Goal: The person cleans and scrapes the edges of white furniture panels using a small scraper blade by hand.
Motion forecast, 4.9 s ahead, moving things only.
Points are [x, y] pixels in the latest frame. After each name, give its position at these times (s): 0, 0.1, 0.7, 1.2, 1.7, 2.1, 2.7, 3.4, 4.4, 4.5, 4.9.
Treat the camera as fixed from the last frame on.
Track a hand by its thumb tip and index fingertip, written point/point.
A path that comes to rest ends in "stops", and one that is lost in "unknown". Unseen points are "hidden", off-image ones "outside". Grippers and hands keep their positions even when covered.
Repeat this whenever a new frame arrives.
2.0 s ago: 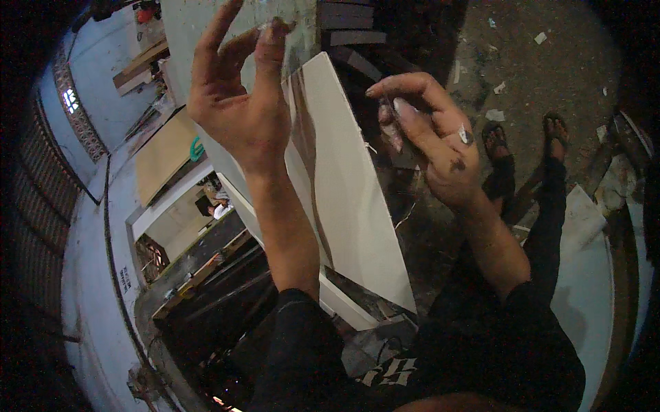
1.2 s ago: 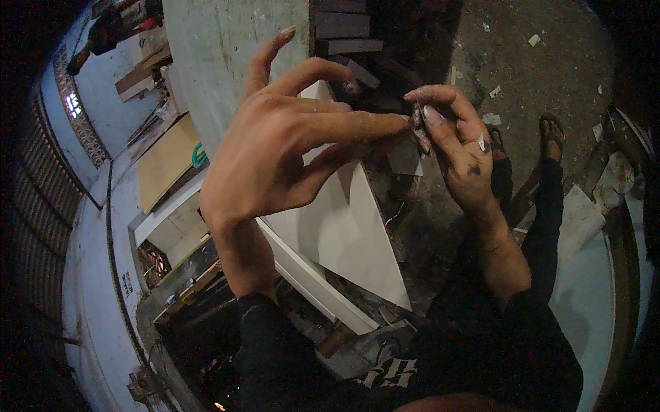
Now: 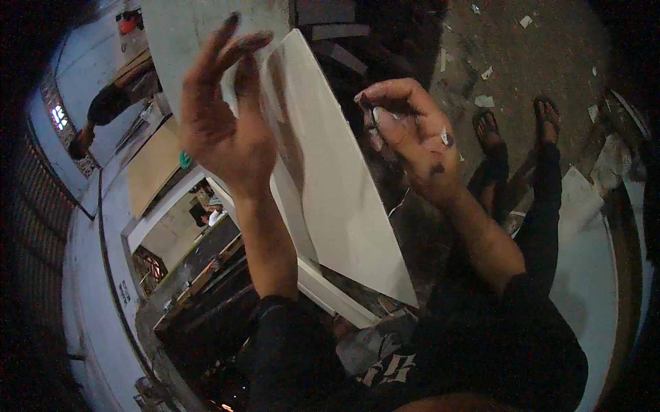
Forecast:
small dark scraper blade: [370, 117] [370, 121] [333, 108] [339, 114] [347, 120] [338, 118] [359, 126] [359, 140] [365, 162] [364, 165] [376, 167]
left hand: [244, 60]/[211, 30] [214, 60]/[187, 41] [222, 48]/[198, 30] [228, 45]/[215, 24] [226, 45]/[226, 23] [223, 47]/[226, 27] [227, 40]/[234, 23] [225, 35]/[235, 21] [217, 34]/[224, 19] [217, 33]/[224, 19] [221, 28]/[226, 7]
right hand: [371, 118]/[363, 94] [370, 119]/[362, 96] [337, 112]/[335, 83] [336, 111]/[340, 89] [341, 113]/[345, 99] [332, 110]/[336, 94] [360, 119]/[354, 108] [381, 140]/[362, 125] [375, 151]/[372, 141] [375, 155]/[372, 145] [379, 163]/[377, 151]

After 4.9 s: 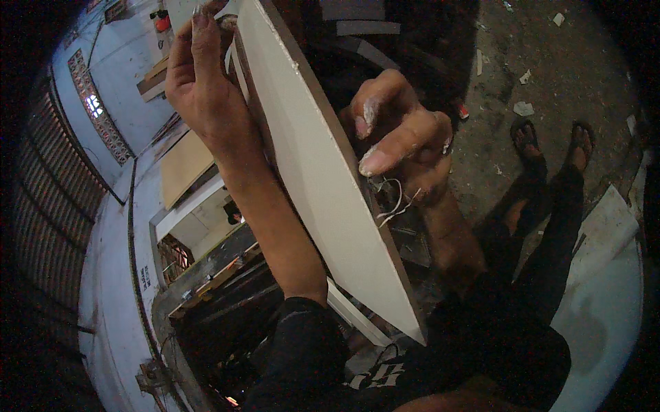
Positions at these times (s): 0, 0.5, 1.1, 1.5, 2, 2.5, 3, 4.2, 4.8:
small dark scraper blade: [369, 187] [366, 174] [379, 155] [378, 189] [412, 196] [438, 154] [505, 143] [395, 168] [399, 179]
left hand: [194, 29]/[206, 7] [201, 24]/[210, 5] [187, 8]/outside unknown
right hand: [374, 182]/[372, 165] [385, 176]/[369, 152] [387, 162]/[373, 136] [435, 214]/[383, 163] [421, 191]/[399, 174] [467, 151]/[424, 136] [519, 158]/[519, 131] [414, 168]/[401, 141] [403, 187]/[402, 156]

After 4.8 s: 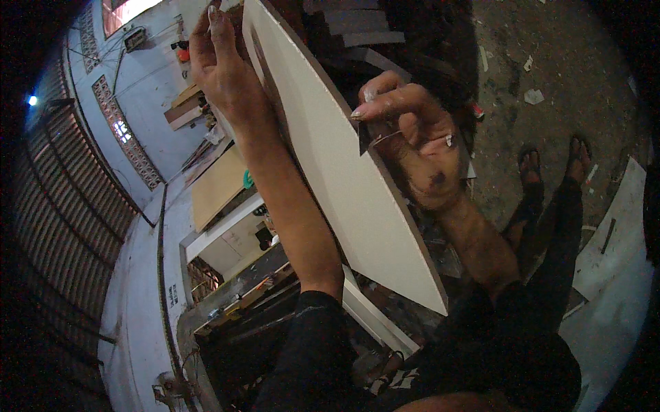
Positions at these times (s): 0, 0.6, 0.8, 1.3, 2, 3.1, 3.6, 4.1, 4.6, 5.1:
small dark scraper blade: [364, 136] [383, 150] [383, 156] [395, 176] [416, 203] [430, 245] [436, 251] [436, 249] [429, 245] [431, 260]
left hand: [194, 25]/[213, 5] [212, 14]/outside [210, 15]/outside [211, 11]/outside [209, 7]/outside [215, 1]/outside [215, 4]/outside stops
right hand: [371, 144]/[362, 115] [387, 142]/[389, 132] [391, 145]/[393, 137] [412, 167]/[416, 158] [431, 192]/[434, 185] [430, 220]/[426, 213] [422, 224]/[415, 215] [421, 218]/[413, 208] [422, 211]/[413, 202] [420, 208]/[409, 198]

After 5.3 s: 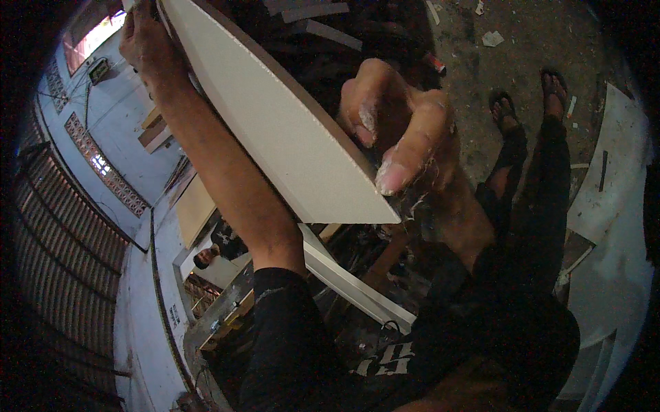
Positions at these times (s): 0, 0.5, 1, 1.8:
left hand: [142, 8]/outside [143, 8]/outside [144, 9]/outside [144, 52]/[126, 40]
right hand: [363, 137]/[348, 129] [366, 127]/[351, 117] [366, 121]/[351, 114] [478, 61]/[473, 48]

